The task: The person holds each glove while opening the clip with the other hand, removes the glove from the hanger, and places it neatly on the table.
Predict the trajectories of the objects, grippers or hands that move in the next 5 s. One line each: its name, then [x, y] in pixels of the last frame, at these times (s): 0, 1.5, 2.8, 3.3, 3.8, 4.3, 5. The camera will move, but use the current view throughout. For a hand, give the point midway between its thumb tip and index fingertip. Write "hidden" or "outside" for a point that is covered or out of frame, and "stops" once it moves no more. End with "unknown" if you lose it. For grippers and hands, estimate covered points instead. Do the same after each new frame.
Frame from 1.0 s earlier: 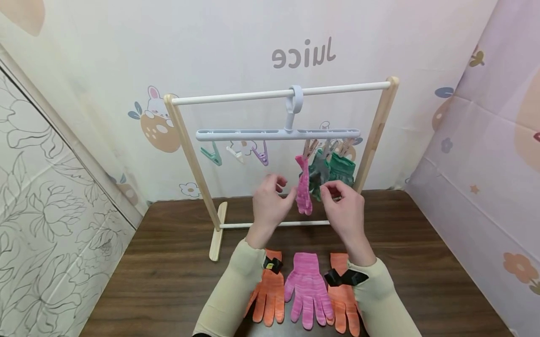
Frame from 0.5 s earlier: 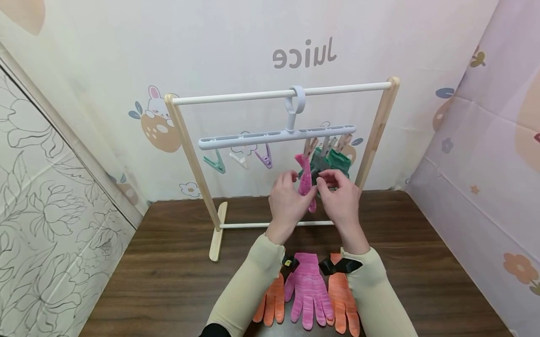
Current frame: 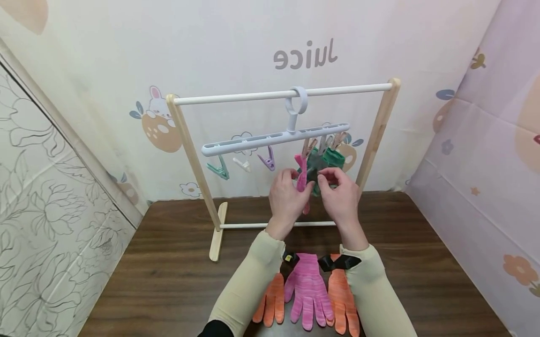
pink knit glove: [302, 183] [305, 192] [300, 195] [295, 199] [279, 211] [255, 232] [235, 273]
left hand: [314, 179] [313, 191] [308, 192] [297, 197] [279, 208] [253, 232] [231, 267]
right hand: [329, 173] [319, 148] [320, 149] [323, 151] stops

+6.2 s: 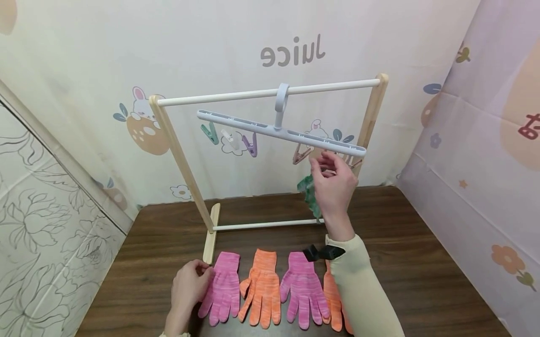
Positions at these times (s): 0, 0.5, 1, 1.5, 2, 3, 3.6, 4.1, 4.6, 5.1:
green work glove: hidden [314, 182] [314, 182] [314, 182] [314, 182] [316, 189] [315, 194] [312, 197] [304, 201] [280, 216]
left hand: [217, 270] [230, 254] [250, 247] [256, 248] [277, 233] [315, 177] [317, 182] [316, 187] [307, 193] [282, 207]
right hand: [326, 156] [341, 159] [337, 154] [334, 146] [336, 148] [337, 150] [337, 150] [338, 150] [341, 148] [343, 147]

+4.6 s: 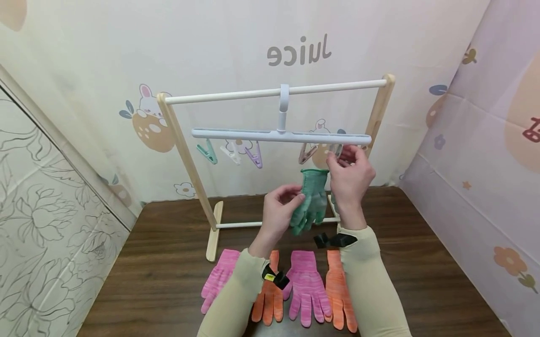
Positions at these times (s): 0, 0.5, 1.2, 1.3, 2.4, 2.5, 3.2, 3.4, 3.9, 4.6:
green work glove: [310, 200] [287, 215] [252, 244] [247, 248] [201, 284] stops
left hand: [312, 192] [287, 206] [242, 234] [236, 238] [192, 273] [192, 274] [188, 265] [188, 262] [208, 249] [232, 243]
right hand: [346, 148] [349, 148] [347, 149] [347, 149] [346, 150] [345, 150] [357, 156] [363, 155] [352, 152] [347, 132]

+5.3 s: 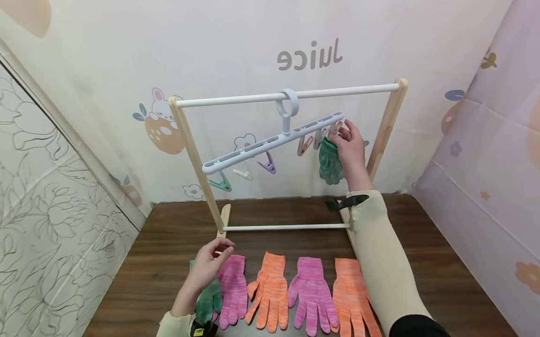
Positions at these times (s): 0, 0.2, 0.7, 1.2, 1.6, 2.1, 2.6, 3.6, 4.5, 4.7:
green work glove: [330, 162] [330, 162] [330, 162] [330, 162] [330, 162] [330, 162] [350, 202] [342, 204] [296, 216] [281, 226]
left hand: [240, 249] [240, 250] [245, 249] [276, 237] [307, 220] [345, 207] [361, 197] [345, 192] [292, 203] [277, 210]
right hand: [348, 125] [344, 123] [348, 133] [359, 140] [366, 145] [373, 153] [374, 158] [375, 159] [384, 156] [389, 156]

